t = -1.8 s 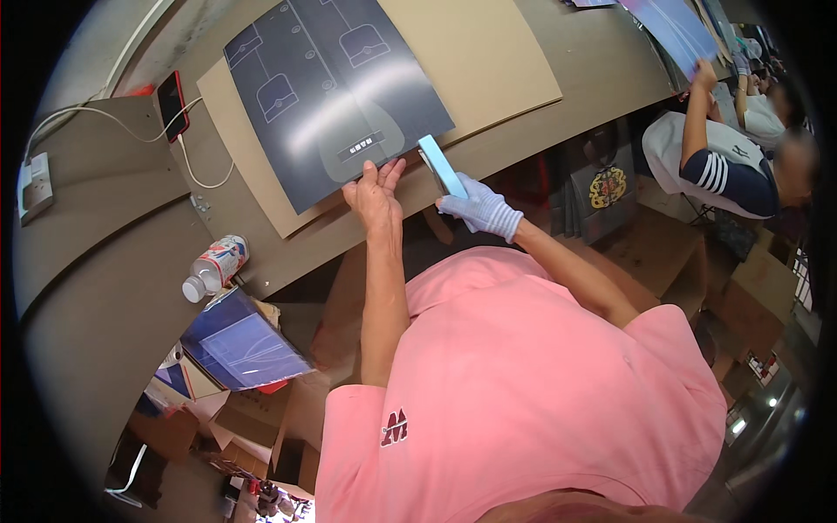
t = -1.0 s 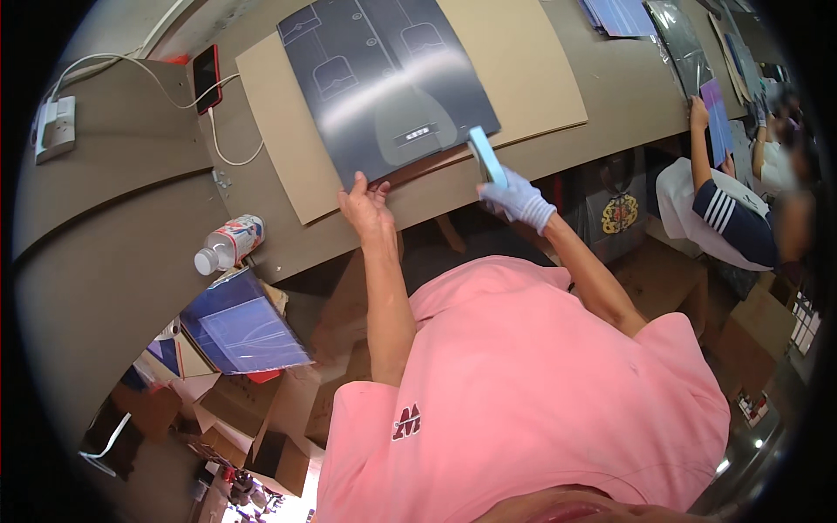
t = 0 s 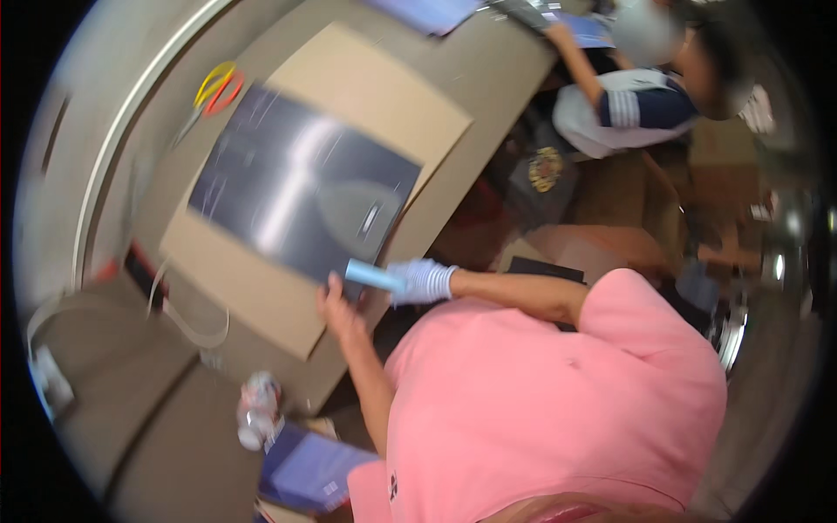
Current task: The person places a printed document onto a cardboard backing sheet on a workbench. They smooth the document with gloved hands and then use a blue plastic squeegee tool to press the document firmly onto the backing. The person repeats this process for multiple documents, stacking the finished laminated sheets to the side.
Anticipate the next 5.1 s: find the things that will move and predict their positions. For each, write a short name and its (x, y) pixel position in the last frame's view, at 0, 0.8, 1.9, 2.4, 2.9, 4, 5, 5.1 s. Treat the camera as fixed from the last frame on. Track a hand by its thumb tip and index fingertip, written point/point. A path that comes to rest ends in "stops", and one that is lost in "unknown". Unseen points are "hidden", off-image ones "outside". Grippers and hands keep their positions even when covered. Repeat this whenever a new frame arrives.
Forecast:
light blue stapler: (375, 277) (403, 49) hidden (414, 55) (414, 55) (414, 55) (418, 52) (405, 52)
folded dark jacket-print paper: (303, 183) (284, 220) (459, 200) (527, 307) (515, 304) hidden hidden hidden
tan-backed jacket-print paper sheet: (360, 111) (360, 111) (360, 111) (360, 111) (360, 111) (313, 175) (300, 188) (302, 198)
left hand: (334, 273)/(333, 272) (310, 319)/(288, 304) (378, 329)/(391, 293) (435, 287)/(425, 268) (286, 282)/(259, 272) (250, 312)/(246, 309) (253, 330)/(242, 338) (253, 337)/(236, 346)
right hand: (391, 300)/(394, 285) (397, 73)/(419, 58) (474, 259)/(462, 261) (518, 338)/(517, 338) (503, 335)/(499, 340) (428, 139)/(451, 115) (420, 75)/(435, 62) (420, 78)/(427, 66)

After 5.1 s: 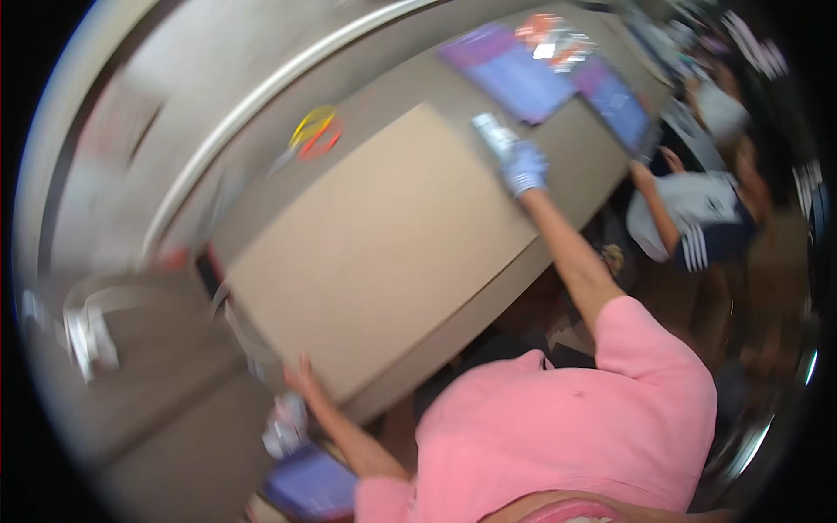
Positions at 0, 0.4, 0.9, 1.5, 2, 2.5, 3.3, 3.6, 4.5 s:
light blue stapler: (497, 137) (473, 138) stops
left hand: (303, 356)/(284, 357) (304, 352)/(293, 350) (306, 345)/(284, 341) (289, 343)/(284, 334) (262, 350)/(257, 352) (299, 336)/(280, 339) (292, 340)/(277, 325) (281, 319)/(266, 310) (283, 315)/(258, 309)
right hand: (508, 163)/(517, 151) (481, 166)/(488, 146) (438, 269)/(439, 242) (453, 265)/(450, 242) (448, 269)/(446, 246) (446, 273)/(443, 248) (449, 270)/(449, 246) (442, 272)/(443, 249) (441, 272)/(441, 248)

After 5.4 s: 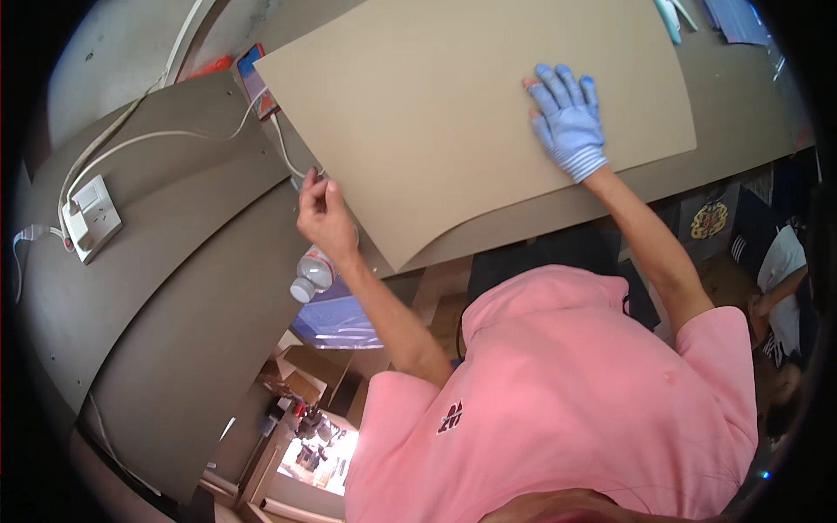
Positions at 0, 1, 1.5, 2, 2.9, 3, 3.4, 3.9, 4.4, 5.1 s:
tan-backed jacket-print paper sheet: (484, 105) (505, 72) (511, 79) (499, 67) (498, 71) (500, 70) (517, 96) (515, 70) (508, 77) (490, 95)
left hand: (333, 182)/(327, 172) (506, 89)/(458, 55) (537, 177)/(491, 150) (509, 141)/(458, 122) (509, 147)/(453, 132) (504, 147)/(451, 132) (389, 232)/(366, 218) (472, 104)/(446, 71) (460, 99)/(432, 68) (459, 103)/(427, 69)
right hand: (536, 113)/(530, 81) (483, 63)/(469, 33) (439, 32)/(421, 5) (433, 116)/(406, 85) (355, 22)/outside (342, 16)/outside (450, 212)/(422, 187) (610, 121)/(623, 95) (639, 77)/(666, 68) (560, 98)/(562, 13)

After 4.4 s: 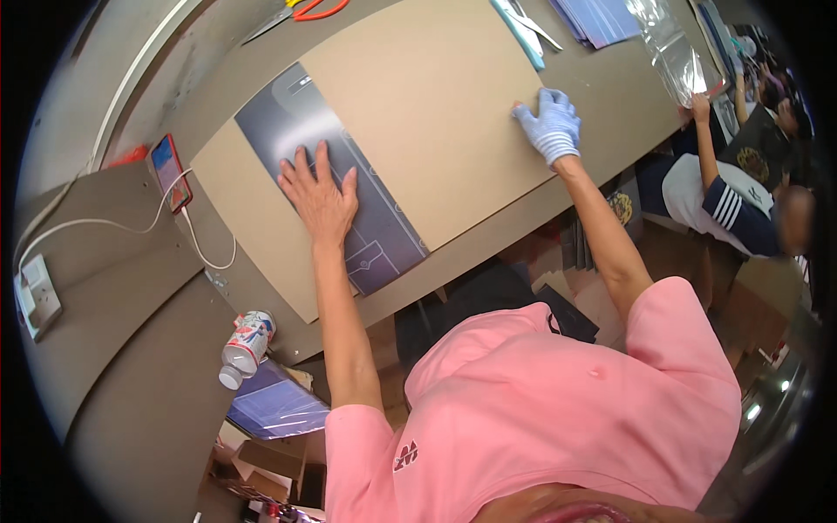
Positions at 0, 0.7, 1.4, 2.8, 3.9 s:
tan-backed jacket-print paper sheet: (392, 141) (375, 160) (358, 162) (360, 158) (366, 169)
left hand: (351, 171)/(322, 145) (350, 175)/(317, 147) (366, 185)/(353, 153) (386, 149)/(359, 113) (374, 138)/(352, 106)
right hand: (516, 109)/(541, 93) (436, 147)/(430, 66) (379, 135)/(378, 92) (374, 129)/(371, 95) (455, 247)/(436, 215)

